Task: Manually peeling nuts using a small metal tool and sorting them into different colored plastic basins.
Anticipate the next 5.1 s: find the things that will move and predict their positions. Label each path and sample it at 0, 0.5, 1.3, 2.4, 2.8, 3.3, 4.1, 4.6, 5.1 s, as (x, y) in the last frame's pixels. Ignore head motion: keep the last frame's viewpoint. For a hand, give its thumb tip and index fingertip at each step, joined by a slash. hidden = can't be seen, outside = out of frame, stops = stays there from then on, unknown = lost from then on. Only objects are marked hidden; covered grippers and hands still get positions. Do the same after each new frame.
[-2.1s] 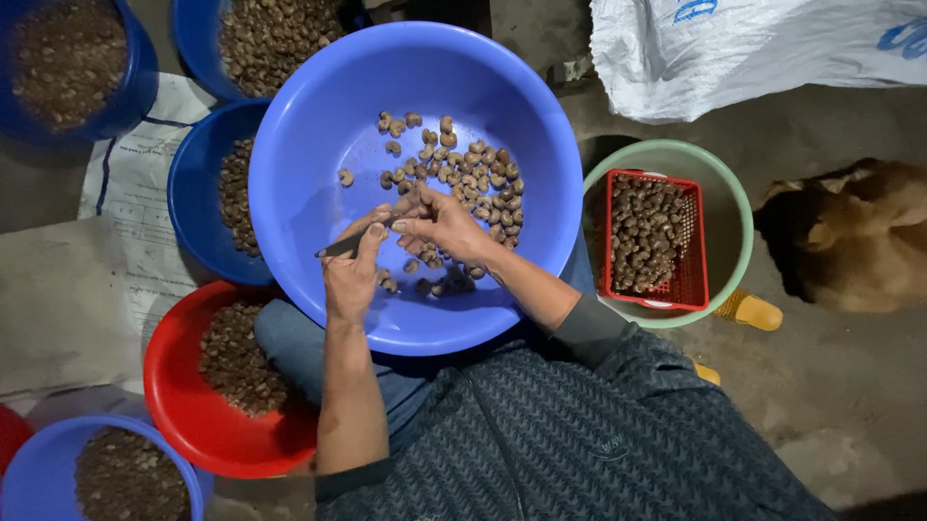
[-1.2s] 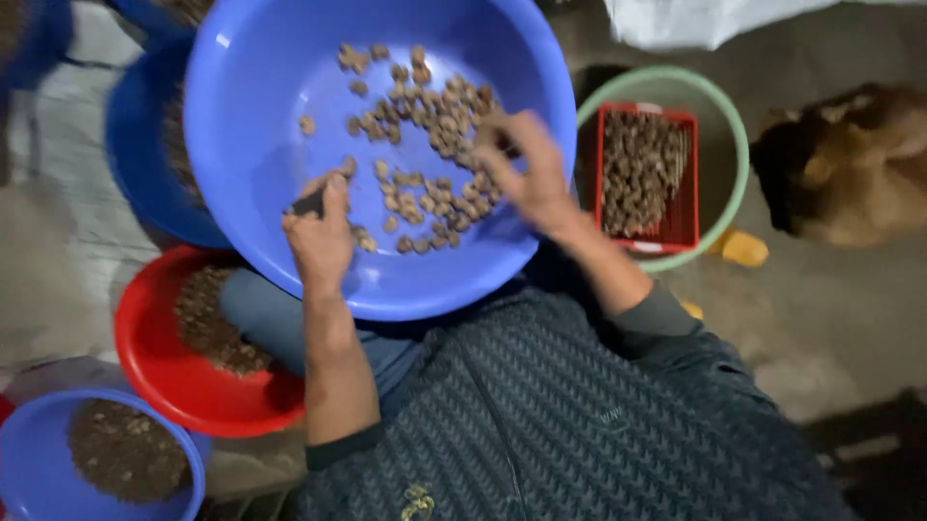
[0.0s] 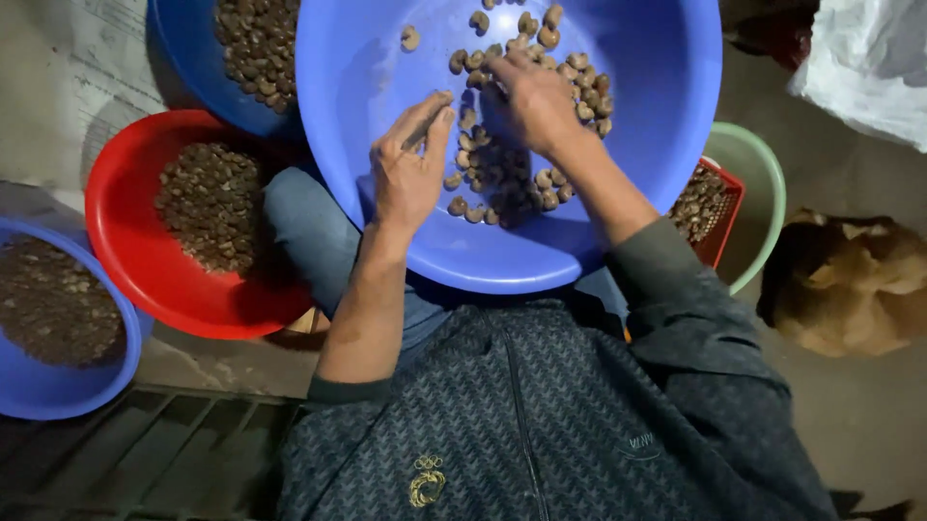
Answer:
small metal peeling knife: (422, 130) (418, 130) (420, 141) (433, 143) (430, 144) (441, 136) (440, 134) (444, 144) (434, 144)
cashew nut: hidden hidden (486, 118) (491, 118) (493, 124) (695, 135) hidden hidden hidden
left hand: (448, 117)/(446, 98) (446, 117)/(443, 98) (467, 120)/(473, 112) (474, 130)/(486, 115) (471, 134)/(482, 119) (477, 129)/(480, 118) (471, 128)/(467, 110) (472, 138)/(472, 116) (473, 135)/(478, 118)
right hand: (492, 90)/(491, 56) (472, 104)/(471, 97) (503, 121)/(493, 116) (497, 137)/(497, 117) (501, 139)/(488, 131) (681, 151)/(692, 132) (738, 146)/(751, 121) (546, 127)/(549, 119) (522, 99)/(514, 95)

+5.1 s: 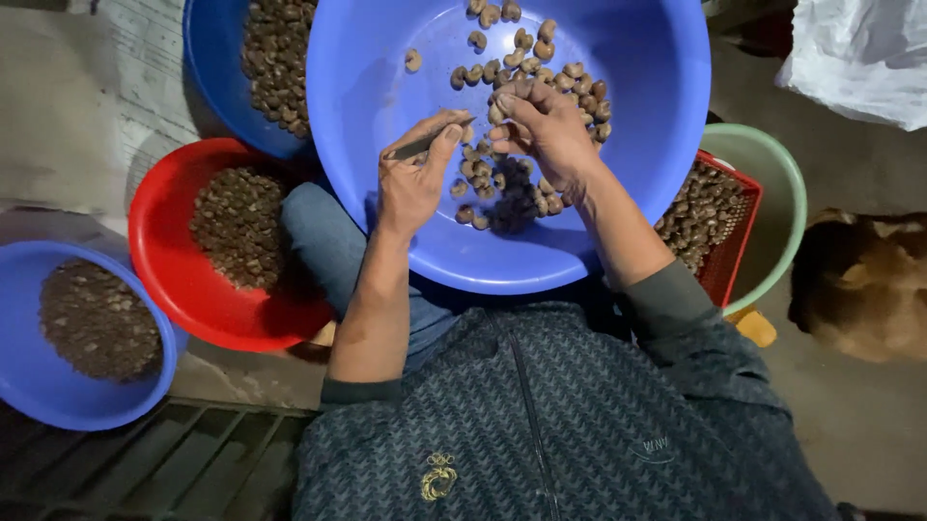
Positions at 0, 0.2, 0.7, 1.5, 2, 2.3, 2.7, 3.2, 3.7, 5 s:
small metal peeling knife: (422, 145) (424, 146) (423, 148) (419, 147) (428, 148) (421, 149) (427, 153) (439, 150) (447, 137) (426, 146)
cashew nut: (497, 110) (480, 113) (478, 126) (471, 130) (476, 132) (478, 129) (484, 128) (737, 149) hidden hidden
right hand: (508, 99)/(501, 96) (497, 113)/(484, 96) (477, 145)/(473, 108) (477, 146)/(474, 116) (476, 138)/(468, 118) (481, 135)/(465, 116) (492, 134)/(469, 117) (735, 162)/(735, 142) (746, 195)/(753, 181) (487, 140)/(485, 119)

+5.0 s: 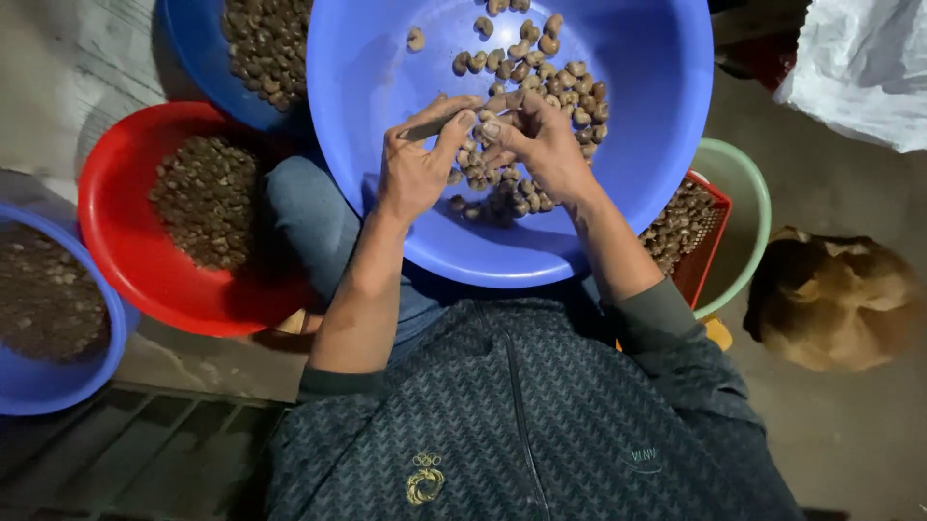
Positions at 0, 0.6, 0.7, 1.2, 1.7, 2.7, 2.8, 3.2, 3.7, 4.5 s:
small metal peeling knife: (430, 127) (426, 129) (425, 133) (428, 134) (425, 140) (424, 129) (428, 123) (451, 113) (454, 89) (438, 94)
cashew nut: (485, 120) (488, 119) (485, 118) (490, 121) (491, 123) (585, 126) (678, 131) hidden hidden hidden
left hand: (469, 120)/(475, 103) (469, 126)/(476, 107) (470, 131)/(477, 116) (476, 126)/(485, 115) (475, 123)/(484, 111) (465, 124)/(469, 106) (464, 118)/(471, 106) (488, 112)/(489, 101) (489, 91)/(493, 77) (470, 96)/(473, 77)
right hand: (490, 129)/(488, 106) (482, 139)/(490, 106) (477, 139)/(484, 111) (490, 130)/(484, 104) (489, 134)/(494, 118) (571, 146)/(600, 126) (656, 147)/(688, 134) (700, 261)/(710, 255) (742, 208)/(759, 198) (502, 135)/(513, 122)

